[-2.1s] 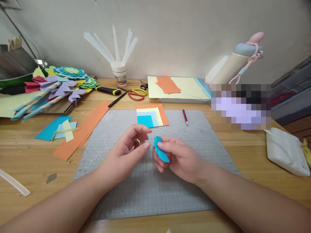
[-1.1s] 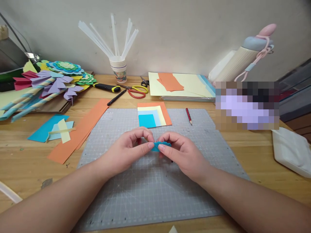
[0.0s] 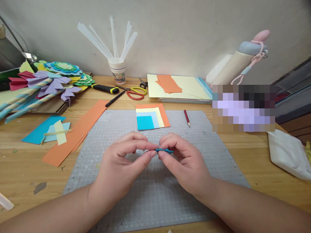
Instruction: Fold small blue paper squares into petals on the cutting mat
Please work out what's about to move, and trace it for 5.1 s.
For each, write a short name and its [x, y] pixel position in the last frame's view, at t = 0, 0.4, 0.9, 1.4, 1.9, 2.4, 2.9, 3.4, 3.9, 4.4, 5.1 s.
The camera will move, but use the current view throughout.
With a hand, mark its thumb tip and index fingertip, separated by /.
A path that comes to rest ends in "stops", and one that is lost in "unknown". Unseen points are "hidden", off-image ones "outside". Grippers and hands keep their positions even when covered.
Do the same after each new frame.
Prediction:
folded blue paper petal: [164, 151] [163, 150] [161, 151] [161, 144] [162, 146] [161, 147] [162, 148] [162, 148] [161, 148] [159, 149] [151, 148]
left hand: [156, 150]/[162, 150] [158, 149]/[158, 149] [153, 151]/[156, 153] [149, 151]/[162, 156] [161, 148]/[157, 154] [161, 149]/[157, 157] [162, 152]/[157, 158] [161, 154]/[157, 160] [158, 154]/[155, 160] [161, 152]/[155, 157] [162, 155]/[155, 159]
right hand: [163, 152]/[166, 156] [163, 152]/[165, 154] [161, 153]/[163, 145] [162, 147]/[162, 158] [163, 151]/[165, 160] [162, 153]/[164, 161] [163, 153]/[165, 161] [162, 154]/[166, 161] [162, 154]/[165, 161] [159, 157]/[162, 161] [163, 153]/[169, 158]

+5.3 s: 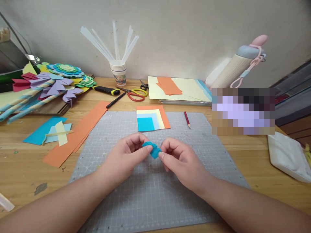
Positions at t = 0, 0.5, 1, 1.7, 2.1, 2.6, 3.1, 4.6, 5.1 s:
folded blue paper petal: [153, 150] [159, 156] [159, 160] [159, 157] [157, 151] [158, 152] [159, 149] [156, 151] [162, 145]
left hand: [160, 146]/[154, 149] [159, 151]/[157, 155] [155, 158]/[154, 161] [162, 151]/[159, 158] [159, 144]/[154, 151] [162, 149]/[154, 154] [160, 150]/[157, 152] [154, 148]/[155, 155] [158, 151]/[156, 145]
right hand: [163, 155]/[170, 159] [162, 154]/[166, 159] [161, 162]/[164, 169] [163, 155]/[166, 160] [163, 151]/[165, 159] [161, 153]/[164, 160] [161, 152]/[164, 158] [167, 150]/[166, 150] [165, 145]/[169, 155]

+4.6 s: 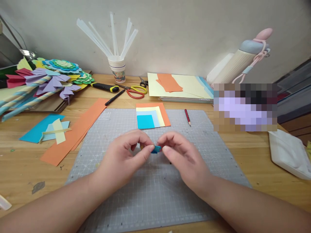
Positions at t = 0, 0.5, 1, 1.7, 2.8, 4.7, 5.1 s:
folded blue paper petal: [156, 149] [162, 143] [157, 142] [154, 141] [175, 126] stops
red pencil: [187, 117] [187, 117] [187, 117] [187, 117] [178, 105] stops
left hand: [154, 145]/[154, 153] [158, 149]/[156, 143] [162, 147]/[158, 152] [160, 146]/[152, 155] [147, 126]/[145, 118] unknown
right hand: [167, 147]/[166, 148] [165, 142]/[169, 153] [162, 150]/[163, 154] [160, 149]/[161, 151] [188, 107]/[188, 108] outside/[44, 221] outside

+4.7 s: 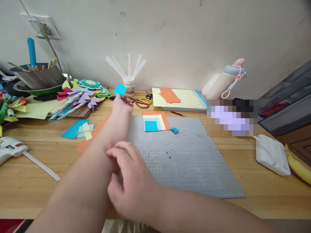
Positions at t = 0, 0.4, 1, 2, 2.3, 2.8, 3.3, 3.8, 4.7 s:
right hand: [118, 184]/[108, 165] [111, 200]/[99, 179] [163, 127]/[163, 131] [157, 135]/[155, 136] stops

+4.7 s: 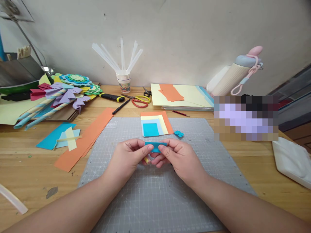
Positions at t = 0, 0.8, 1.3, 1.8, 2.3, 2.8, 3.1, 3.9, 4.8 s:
small blue paper square: [155, 147] [158, 153] [157, 155] [158, 154] [156, 155] [158, 152] [159, 150] [160, 146] [162, 153]
left hand: [159, 145]/[152, 154] [165, 154]/[158, 156] [162, 152]/[151, 154] [160, 147]/[150, 152] [157, 142]/[152, 154] [160, 149]/[153, 161] [162, 150]/[155, 162] [160, 148]/[157, 152] [154, 153]/[165, 154]
right hand: [159, 145]/[157, 148] [164, 149]/[169, 159] [163, 151]/[170, 160] [163, 150]/[170, 160] [162, 155]/[170, 162] [164, 150]/[172, 161] [164, 148]/[171, 159] [163, 146]/[164, 154] [164, 142]/[165, 147]

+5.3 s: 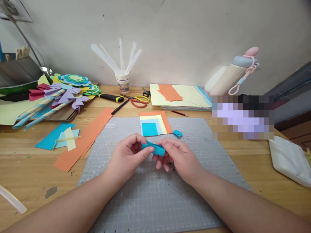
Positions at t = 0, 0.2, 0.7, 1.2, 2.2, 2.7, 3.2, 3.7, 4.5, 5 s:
small blue paper square: [154, 149] [152, 148] [153, 148] [154, 147] [153, 147] [154, 148] [154, 147] [152, 162] [156, 151] [156, 152]
left hand: [158, 148]/[152, 149] [159, 146]/[149, 144] [160, 145]/[152, 147] [159, 144]/[153, 147] [159, 144]/[152, 148] [159, 144]/[152, 148] [158, 144]/[152, 147] [159, 156]/[155, 157] [162, 152]/[153, 155] [159, 148]/[152, 150]
right hand: [162, 141]/[158, 151] [159, 147]/[154, 148] [157, 147]/[155, 149] [158, 145]/[157, 151] [158, 145]/[158, 150] [158, 145]/[157, 151] [158, 144]/[159, 149] [159, 159]/[162, 164] [163, 148]/[168, 155] [162, 149]/[168, 156]

